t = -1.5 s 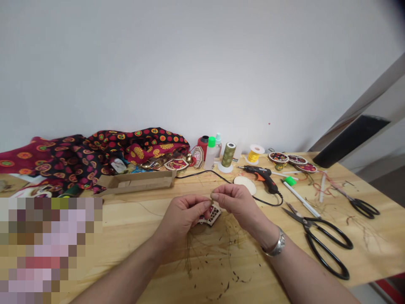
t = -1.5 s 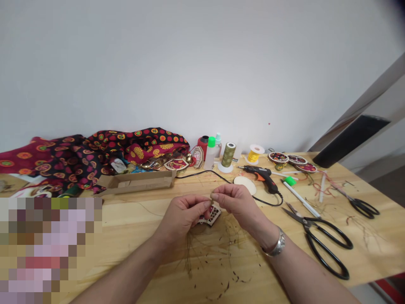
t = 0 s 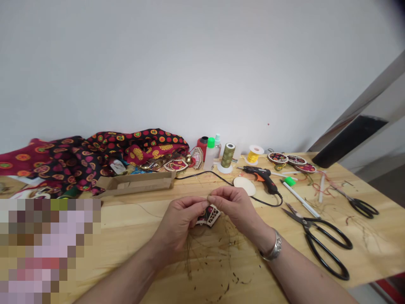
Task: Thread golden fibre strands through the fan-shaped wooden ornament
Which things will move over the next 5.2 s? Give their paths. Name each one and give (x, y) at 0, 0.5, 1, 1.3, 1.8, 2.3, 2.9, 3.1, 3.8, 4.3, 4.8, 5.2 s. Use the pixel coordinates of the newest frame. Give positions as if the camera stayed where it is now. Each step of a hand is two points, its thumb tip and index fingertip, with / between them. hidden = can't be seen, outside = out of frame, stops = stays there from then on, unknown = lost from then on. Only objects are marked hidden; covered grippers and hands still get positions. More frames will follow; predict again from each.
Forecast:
bunch of golden fibre strands: (208, 201) (206, 196) (205, 197) (206, 198) (207, 198) (207, 196) (203, 194) (201, 194) stops
left hand: (209, 203)/(211, 204) (205, 198)/(207, 202) (205, 200)/(208, 200) (207, 200)/(208, 201) (206, 200)/(208, 203) (207, 198)/(208, 201) (202, 195)/(202, 199) (200, 193)/(199, 199) (200, 193)/(198, 198) (199, 192)/(196, 198) stops
right hand: (209, 198)/(210, 200) (210, 194)/(207, 199) (210, 204)/(204, 203) (211, 201)/(206, 201) (213, 194)/(212, 198) (213, 189)/(211, 199) (215, 192)/(215, 194) (216, 192)/(218, 199) (214, 194)/(214, 201) (208, 204)/(206, 206) (210, 204)/(210, 210) (219, 193)/(213, 191)

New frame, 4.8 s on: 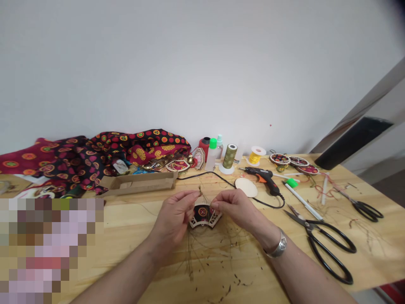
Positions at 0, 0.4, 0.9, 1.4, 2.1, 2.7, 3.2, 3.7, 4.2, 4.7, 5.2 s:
bunch of golden fibre strands: (202, 194) (201, 194) (202, 194) (202, 195) (203, 196) (210, 201) (210, 199) (217, 198) (208, 201) (218, 196) (212, 202)
left hand: (202, 193)/(198, 198) (201, 193)/(197, 199) (200, 193)/(195, 203) (202, 195)/(196, 204) (202, 195)/(198, 203) (208, 202)/(209, 207) (208, 201)/(208, 206) (204, 201)/(207, 194) (208, 199)/(214, 201) (208, 193)/(212, 183) (212, 201)/(216, 203)
right hand: (212, 204)/(212, 211) (221, 194)/(216, 191) (205, 208)/(205, 208) (207, 208)/(206, 213) (214, 200)/(215, 211) (210, 200)/(212, 202) (215, 195)/(216, 199) (223, 188)/(224, 189) (210, 192)/(210, 195) (222, 184)/(223, 186) (214, 194)/(215, 196)

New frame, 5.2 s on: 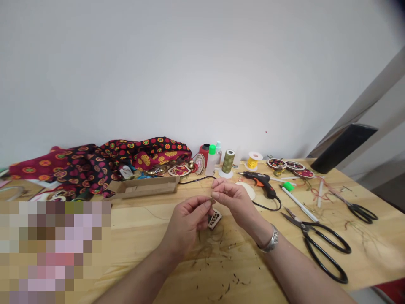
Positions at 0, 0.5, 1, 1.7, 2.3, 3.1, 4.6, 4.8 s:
bunch of golden fibre strands: (212, 203) (212, 202) (217, 201) (230, 191) (212, 198) (203, 197) stops
left hand: (212, 202)/(215, 204) (210, 203)/(214, 207) (212, 211)/(214, 217) (198, 194)/(201, 192) (212, 198)/(217, 200) (205, 196)/(204, 195) (205, 200)/(206, 197) (205, 200)/(206, 197)
right hand: (213, 195)/(214, 198) (213, 196)/(214, 199) (225, 181)/(223, 184) (232, 183)/(232, 187) (214, 189)/(214, 193) (205, 199)/(202, 202) (207, 197)/(204, 196) (207, 197)/(204, 197)

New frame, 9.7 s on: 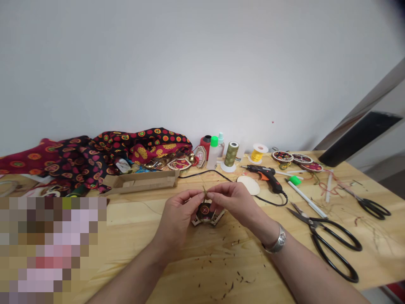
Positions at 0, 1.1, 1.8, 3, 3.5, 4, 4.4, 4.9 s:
right hand: (208, 195)/(206, 198) (209, 197)/(208, 204) (211, 194)/(212, 199) outside (255, 179)/(253, 184) (209, 184)/(202, 196) (206, 195)/(203, 197) (208, 192)/(208, 194)

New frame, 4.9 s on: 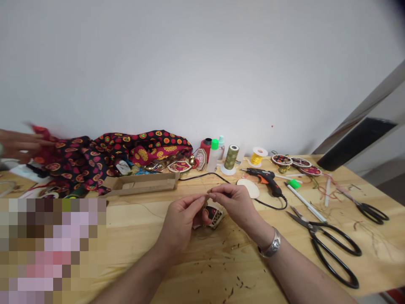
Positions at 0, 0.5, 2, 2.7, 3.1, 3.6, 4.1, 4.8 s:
left hand: (207, 197)/(212, 198) (207, 197)/(213, 202) (208, 198)/(210, 204) (205, 199)/(212, 207) (210, 198)/(214, 205) (209, 198)/(210, 202) (207, 198)/(209, 201) (200, 193)/(203, 193)
right hand: (209, 194)/(209, 196) (211, 194)/(211, 199) (210, 195)/(210, 200) (211, 194)/(211, 199) (210, 196)/(211, 204) (210, 198)/(207, 199) (212, 200)/(211, 201) (219, 197)/(213, 194)

